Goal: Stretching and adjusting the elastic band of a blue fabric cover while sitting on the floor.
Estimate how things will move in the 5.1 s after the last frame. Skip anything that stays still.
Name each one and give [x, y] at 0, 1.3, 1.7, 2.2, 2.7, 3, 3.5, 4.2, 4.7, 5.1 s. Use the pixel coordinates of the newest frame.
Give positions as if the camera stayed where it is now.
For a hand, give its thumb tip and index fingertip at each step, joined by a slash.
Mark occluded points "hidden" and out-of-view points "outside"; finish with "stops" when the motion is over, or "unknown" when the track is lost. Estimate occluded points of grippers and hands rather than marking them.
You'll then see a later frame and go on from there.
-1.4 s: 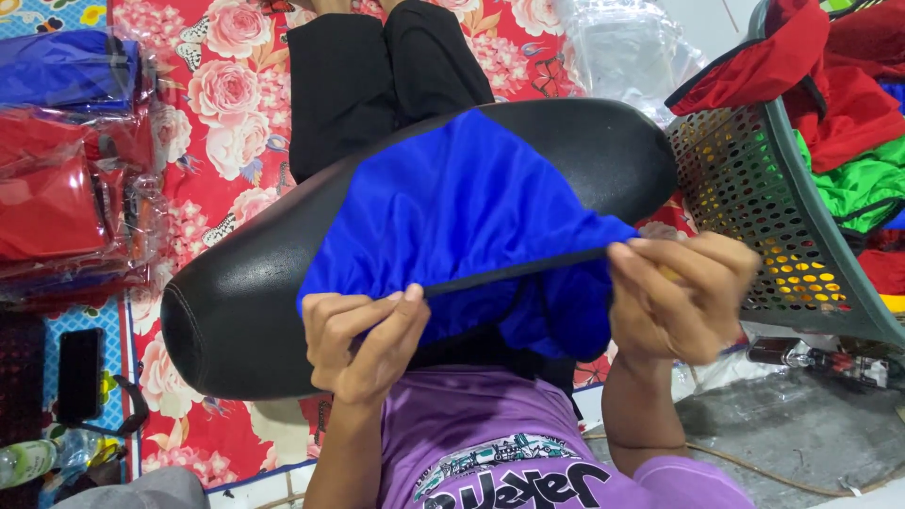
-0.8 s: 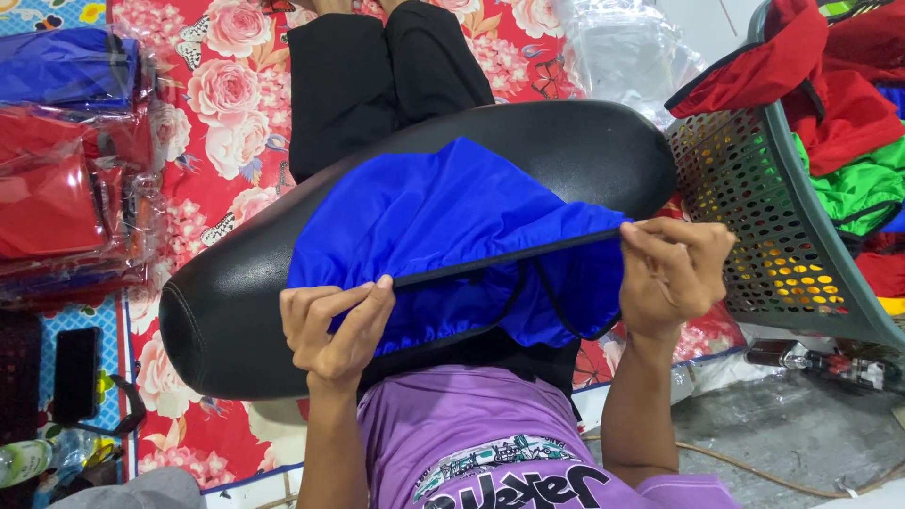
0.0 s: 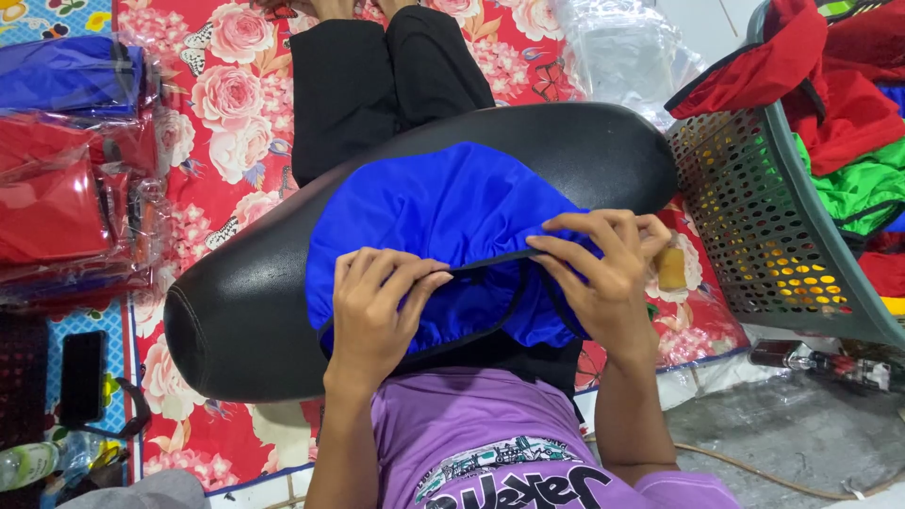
left hand: [442, 266]/[441, 265] [436, 261]/[440, 260] [432, 268]/[431, 284] [478, 287]/[437, 285] [481, 249]/[484, 266] [442, 254]/[442, 275] [397, 252]/[402, 276] [443, 262]/[448, 259] [412, 237]/[411, 261] [421, 243]/[418, 260]
right hand: [536, 250]/[530, 237] [530, 242]/[525, 233] [541, 242]/[556, 249] [548, 234]/[555, 251] [549, 241]/[555, 259] [602, 223]/[611, 239] [613, 216]/[616, 231] [550, 245]/[545, 232] [557, 215]/[566, 225] [552, 224]/[558, 233]

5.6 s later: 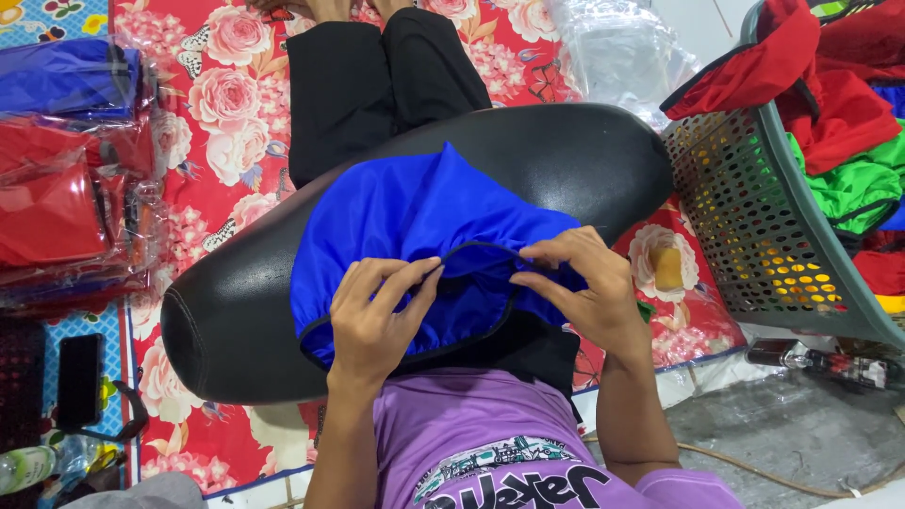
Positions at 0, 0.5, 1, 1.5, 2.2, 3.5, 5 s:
left hand: [434, 265]/[437, 264] [460, 288]/[432, 300] [429, 258]/[467, 263] [474, 248]/[487, 264] [410, 248]/[416, 270] [403, 257]/[406, 274] [397, 250]/[404, 280]
right hand: [515, 270]/[521, 254] [544, 242]/[557, 266] [531, 256]/[539, 280] [529, 253]/[535, 277] [592, 225]/[592, 235] [565, 230]/[569, 239] [554, 230]/[542, 247]

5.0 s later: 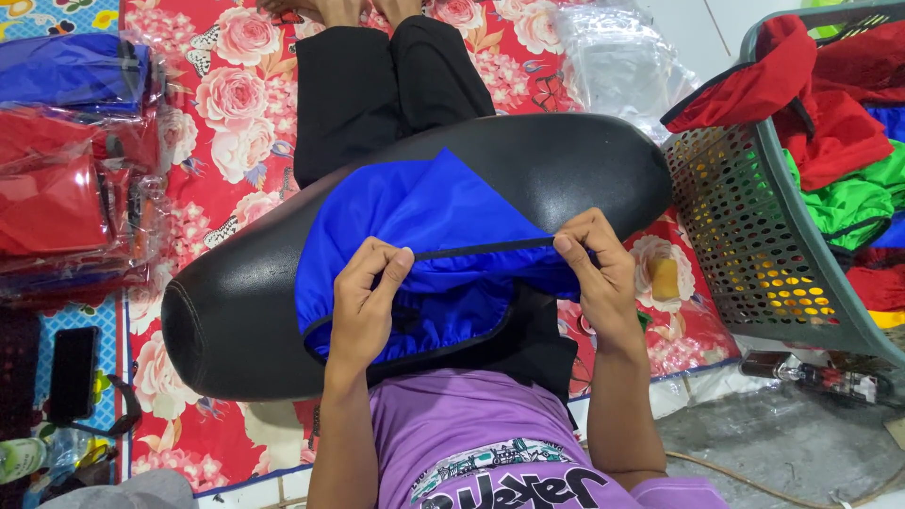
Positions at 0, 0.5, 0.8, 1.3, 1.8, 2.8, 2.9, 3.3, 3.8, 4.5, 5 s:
left hand: [405, 250]/[410, 280] [435, 269]/[440, 271] [396, 264]/[408, 275] [456, 273]/[471, 282] [409, 273]/[420, 293] [364, 255]/[371, 271] [361, 255]/[368, 271] [420, 271]/[424, 267] [395, 247]/[400, 268] [432, 284]/[420, 267] [415, 237]/[423, 261]
right hand: [559, 236]/[547, 252] [517, 261]/[523, 255] [534, 257]/[536, 272] [503, 288]/[510, 299] [553, 255]/[564, 271] [564, 224]/[568, 232] [568, 222]/[572, 231] [521, 243]/[525, 226] [525, 233]/[521, 246] [533, 241]/[540, 253] [532, 224]/[536, 245]

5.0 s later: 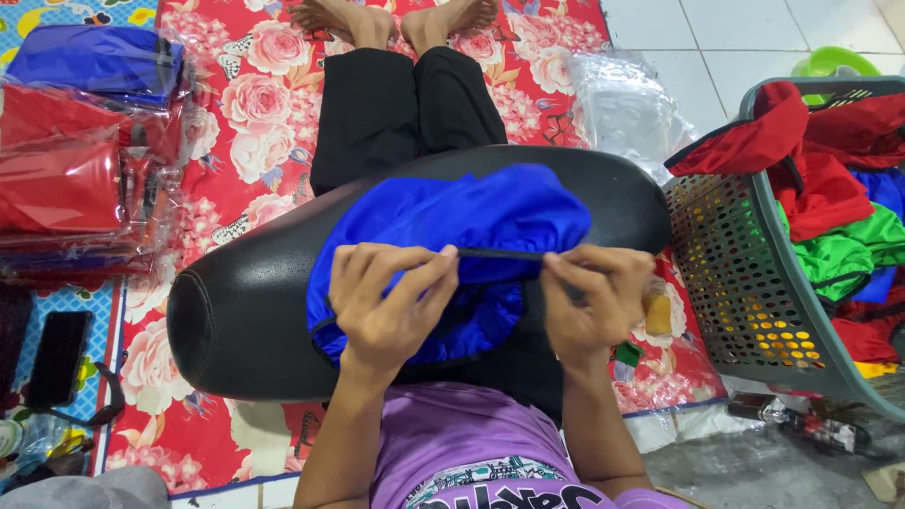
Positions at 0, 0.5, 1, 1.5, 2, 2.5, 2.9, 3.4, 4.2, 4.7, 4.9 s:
blue fabric cover with black elastic trim: [452, 247] [462, 250] [458, 259] [454, 247] [442, 259] [441, 256] [446, 254] [451, 241] [511, 264] [476, 270] [477, 270]
left hand: [445, 242]/[452, 265] [414, 248]/[418, 268] [376, 249]/[381, 261] [441, 260]/[449, 255] [433, 253]/[420, 269] [413, 259]/[429, 266] [451, 273]/[465, 276] [469, 264]/[481, 275] [446, 271]/[443, 294] [444, 264]/[456, 272] [448, 255]/[454, 271]
right hand: [549, 243]/[553, 262] [581, 239]/[581, 251] [569, 248]/[575, 254] [535, 257]/[536, 248] [523, 255]/[523, 270] [519, 266]/[520, 268] [543, 277]/[544, 292] [533, 279]/[530, 294] [638, 248]/[628, 267] [543, 252]/[544, 262] [544, 255]/[546, 264]

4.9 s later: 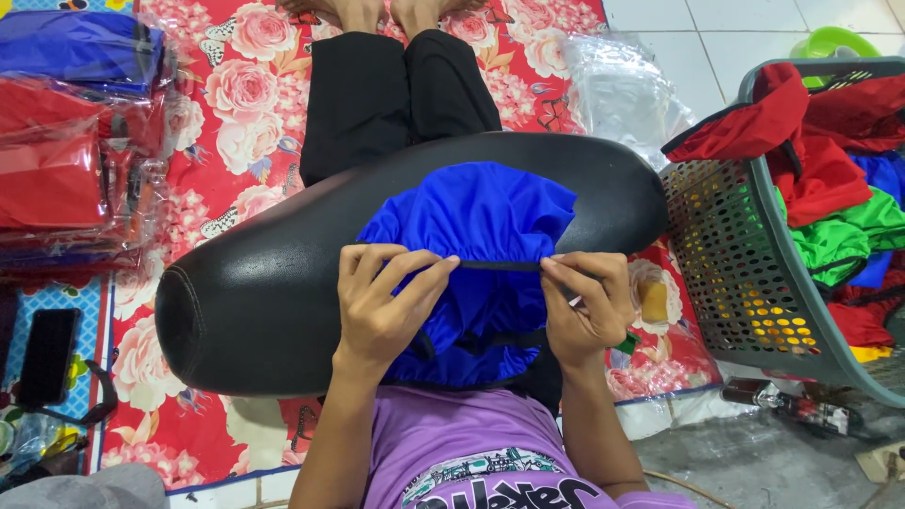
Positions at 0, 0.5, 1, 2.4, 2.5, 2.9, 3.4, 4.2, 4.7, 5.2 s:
blue fabric cover with black elastic trim: [474, 266] [471, 270] [471, 270] [470, 274] [475, 271] [470, 264] [462, 274] stops
left hand: [444, 251]/[450, 268] [405, 247]/[409, 263] [443, 260]/[447, 257] [429, 264]/[446, 264] [456, 282]/[467, 274] [479, 270]/[482, 287] [422, 254]/[431, 269] [372, 245]/[380, 259] [428, 266]/[438, 260] [413, 254]/[412, 285]
right hand: [542, 249]/[545, 259] [558, 248]/[561, 258] [531, 262]/[530, 252] [546, 275]/[545, 293] [545, 276]/[543, 296] [509, 290]/[515, 298] [531, 278]/[533, 284] [565, 238]/[563, 250] [518, 264]/[519, 244] [516, 254]/[525, 287]

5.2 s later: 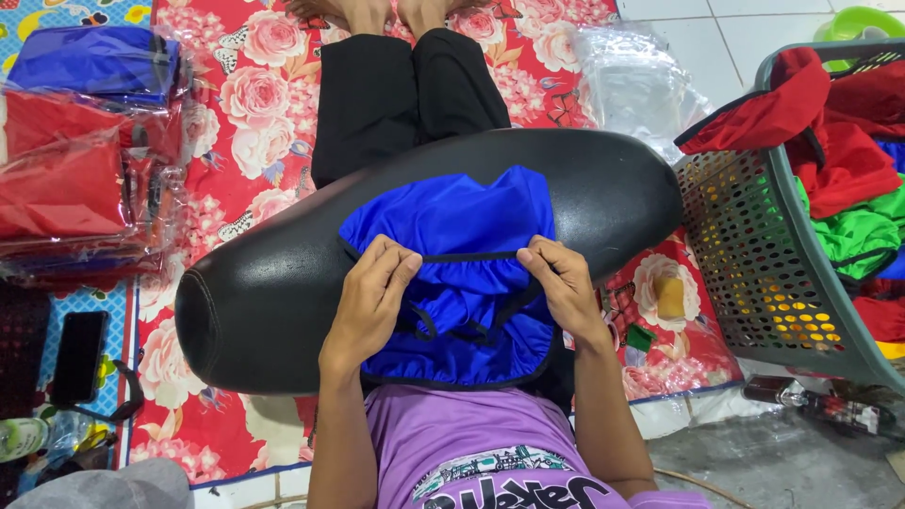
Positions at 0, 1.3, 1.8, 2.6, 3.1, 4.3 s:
blue fabric cover with black elastic trim: [460, 271] [461, 260] [450, 258] [497, 263] [476, 263] [480, 269]
left hand: [415, 252]/[416, 282] [440, 270]/[459, 277] [447, 254]/[449, 275] [449, 289]/[440, 308] [382, 265]/[379, 295] [426, 254]/[431, 245]
right hand: [521, 249]/[531, 282] [531, 269]/[539, 313] [479, 303]/[499, 291] [644, 228]/[627, 227] [543, 217]/[537, 227] [507, 247]/[494, 243]

